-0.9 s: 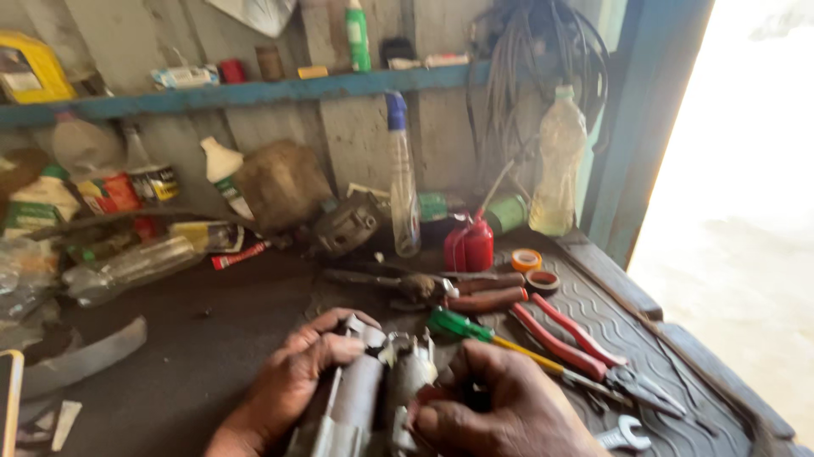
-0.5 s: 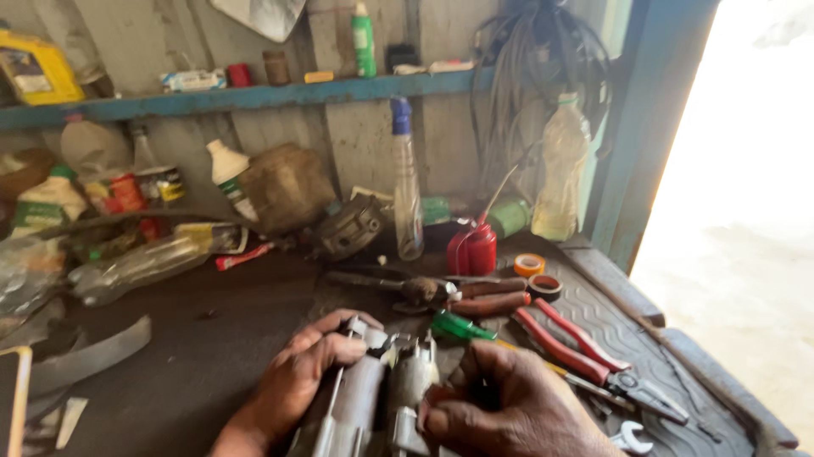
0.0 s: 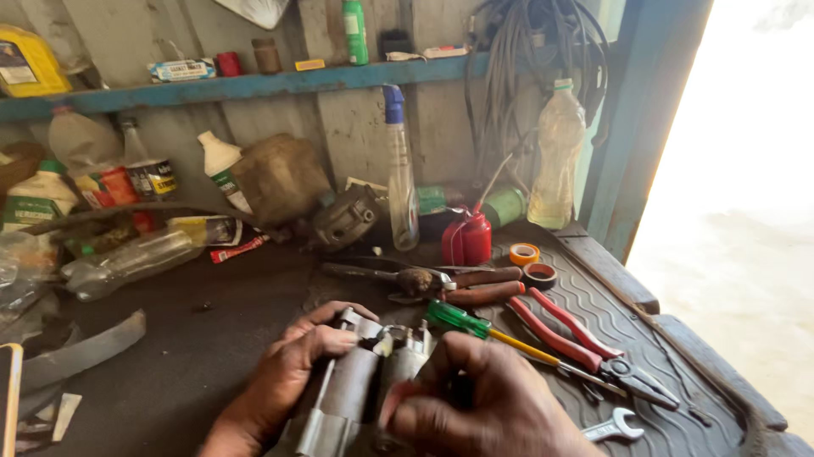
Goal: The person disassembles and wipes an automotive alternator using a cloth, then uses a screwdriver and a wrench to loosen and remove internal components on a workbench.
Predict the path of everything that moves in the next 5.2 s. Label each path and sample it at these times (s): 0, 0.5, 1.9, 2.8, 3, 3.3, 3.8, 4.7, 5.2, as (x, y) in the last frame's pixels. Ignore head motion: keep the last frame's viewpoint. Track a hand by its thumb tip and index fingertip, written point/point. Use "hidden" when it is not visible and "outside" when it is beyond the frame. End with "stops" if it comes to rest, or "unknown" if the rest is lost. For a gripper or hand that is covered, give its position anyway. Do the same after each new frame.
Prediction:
grey metal starter motor (alternator): (362, 391) (358, 392) (343, 397) stops
small reddish-brown abrasive cloth: (397, 399) (384, 432) (399, 396) (385, 394) (380, 386) (389, 388) (385, 383) (418, 396) hidden
left hand: (343, 327)/(357, 315) (332, 345)/(363, 323) (331, 332)/(349, 328) (333, 328)/(350, 320) (334, 331)/(353, 324) (338, 330)/(359, 326) (333, 332)/(352, 326) stops
right hand: (406, 410)/(408, 388) (408, 412)/(414, 409) (392, 418)/(403, 388) (373, 417)/(390, 384) (371, 408)/(397, 392) (372, 399)/(396, 375) (379, 410)/(405, 386) (419, 404)/(418, 378) (381, 429)/(365, 404)

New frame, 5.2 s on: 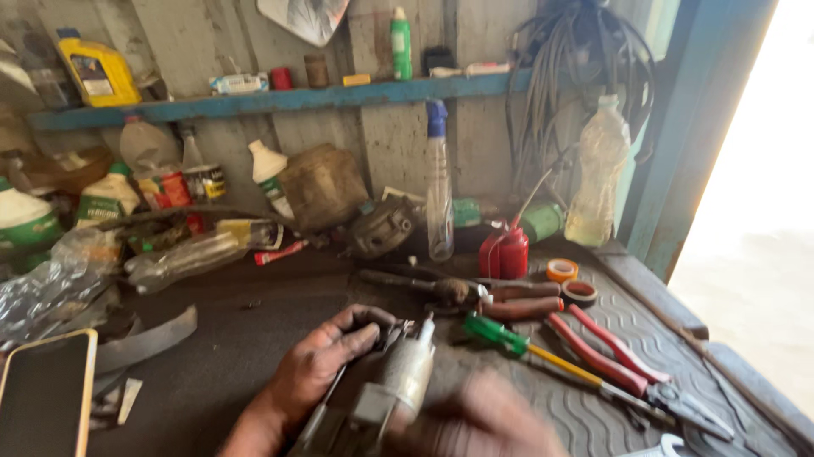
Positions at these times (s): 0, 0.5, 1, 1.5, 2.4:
right hand: (428, 424)/(414, 398) (430, 415)/(414, 383) (400, 431)/(389, 406) (407, 434)/(415, 420) (425, 442)/(419, 429)

